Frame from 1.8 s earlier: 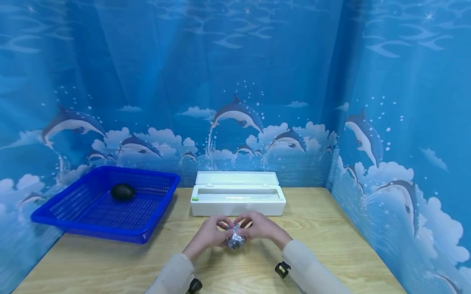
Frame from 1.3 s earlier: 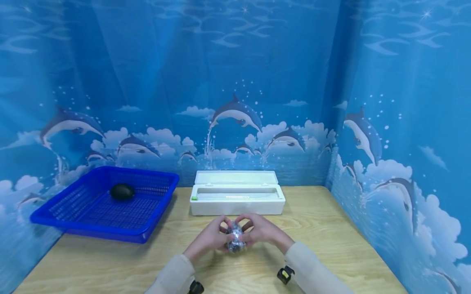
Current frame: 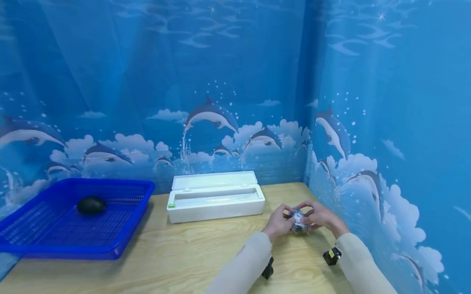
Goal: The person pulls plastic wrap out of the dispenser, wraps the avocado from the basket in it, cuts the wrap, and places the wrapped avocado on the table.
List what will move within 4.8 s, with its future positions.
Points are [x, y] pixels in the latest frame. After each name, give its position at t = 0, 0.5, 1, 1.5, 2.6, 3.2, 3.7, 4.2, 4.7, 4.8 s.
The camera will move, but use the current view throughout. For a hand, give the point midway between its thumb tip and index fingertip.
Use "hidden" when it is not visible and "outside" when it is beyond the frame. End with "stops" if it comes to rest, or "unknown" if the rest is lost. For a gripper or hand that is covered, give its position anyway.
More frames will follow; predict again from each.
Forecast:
avocado bundled in crinkled plastic wrap: [299, 221] [296, 219] [287, 218] [282, 216] [299, 217] stops
left hand: [295, 217] [291, 215] [276, 214] [278, 220] [295, 223] [291, 222] [291, 221] [287, 221] [273, 221] [267, 221]
right hand: [300, 215] [298, 212] [293, 207] [288, 207] [302, 210] [301, 206] [301, 206] [299, 202] [274, 195] [270, 195]

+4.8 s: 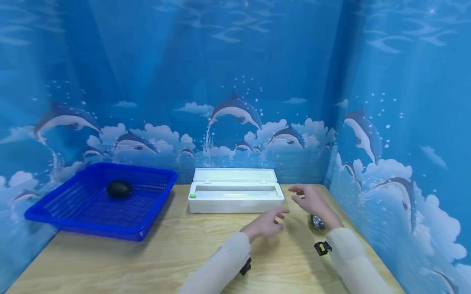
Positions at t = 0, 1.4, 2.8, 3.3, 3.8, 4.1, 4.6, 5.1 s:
left hand: [286, 220] [222, 186] [207, 191] [210, 194] [207, 193] [205, 192] [205, 184] [206, 178]
right hand: [290, 194] [265, 192] [268, 189] [270, 184] [271, 184] [271, 183] [274, 181] [275, 176]

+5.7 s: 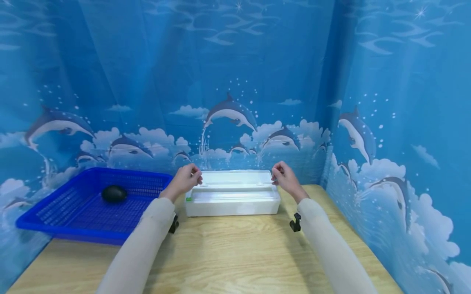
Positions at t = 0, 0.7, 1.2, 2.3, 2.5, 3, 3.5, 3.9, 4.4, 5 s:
sheet of clear plastic wrap: [235, 183] [235, 177] [236, 174] [236, 167] [236, 166] [237, 163] [236, 164] [236, 169] [236, 184] [235, 214]
left hand: [200, 173] [199, 165] [199, 160] [197, 146] [197, 144] [195, 140] [193, 141] [192, 152] [190, 180] [191, 230]
right hand: [273, 169] [275, 161] [277, 157] [281, 144] [281, 142] [284, 137] [285, 139] [287, 150] [289, 172] [279, 218]

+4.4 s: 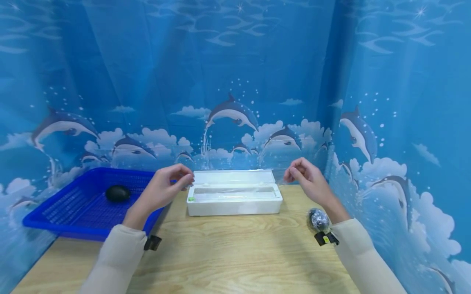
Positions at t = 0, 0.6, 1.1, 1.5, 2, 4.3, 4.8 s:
sheet of clear plastic wrap: [238, 183] [235, 213] [237, 232] [238, 234] [237, 240] [241, 239] [241, 239]
left hand: [193, 179] [193, 228] [194, 263] [195, 270] [190, 280] unknown
right hand: [290, 170] [280, 217] [285, 254] [287, 262] [286, 269] [277, 195] [277, 194]

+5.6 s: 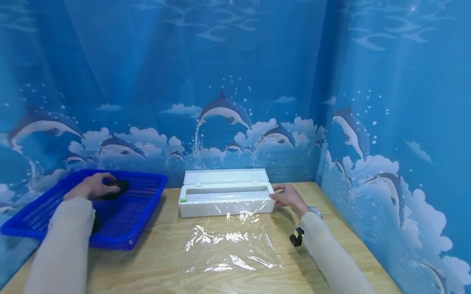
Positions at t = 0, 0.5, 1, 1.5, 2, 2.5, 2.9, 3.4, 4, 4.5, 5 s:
dark green avocado: [116, 187] [128, 176] [164, 186] [202, 207] [230, 226] [241, 232] [240, 232] [234, 232] stops
sheet of clear plastic wrap: [231, 241] [231, 241] [231, 241] [231, 241] [231, 241] [231, 241] [231, 241] [231, 241] [231, 241] [231, 241] [234, 255]
left hand: [115, 186] [130, 174] [166, 185] [203, 207] [232, 226] [242, 233] [241, 232] [235, 232] [222, 232] [216, 265] [212, 272]
right hand: [271, 194] [271, 191] [271, 192] [271, 191] [271, 192] [271, 192] [271, 192] [271, 192] [269, 194] [252, 218] [248, 223]

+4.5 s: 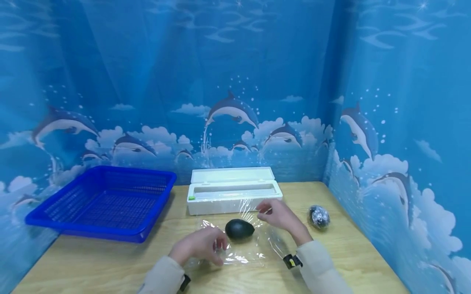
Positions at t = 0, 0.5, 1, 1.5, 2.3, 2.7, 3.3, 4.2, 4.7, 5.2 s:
sheet of clear plastic wrap: [242, 243] [240, 244] [237, 241] [238, 228] [238, 220] [239, 220] [239, 220] [239, 218] [240, 217] [241, 215]
left hand: [223, 260] [219, 266] [220, 258] [223, 244] [219, 240] [211, 238] [207, 242] [206, 239] [207, 230] [210, 216]
right hand: [258, 215] [254, 220] [246, 231] [247, 246] [267, 239] [273, 239] [277, 241] [274, 222] [276, 219] [272, 209]

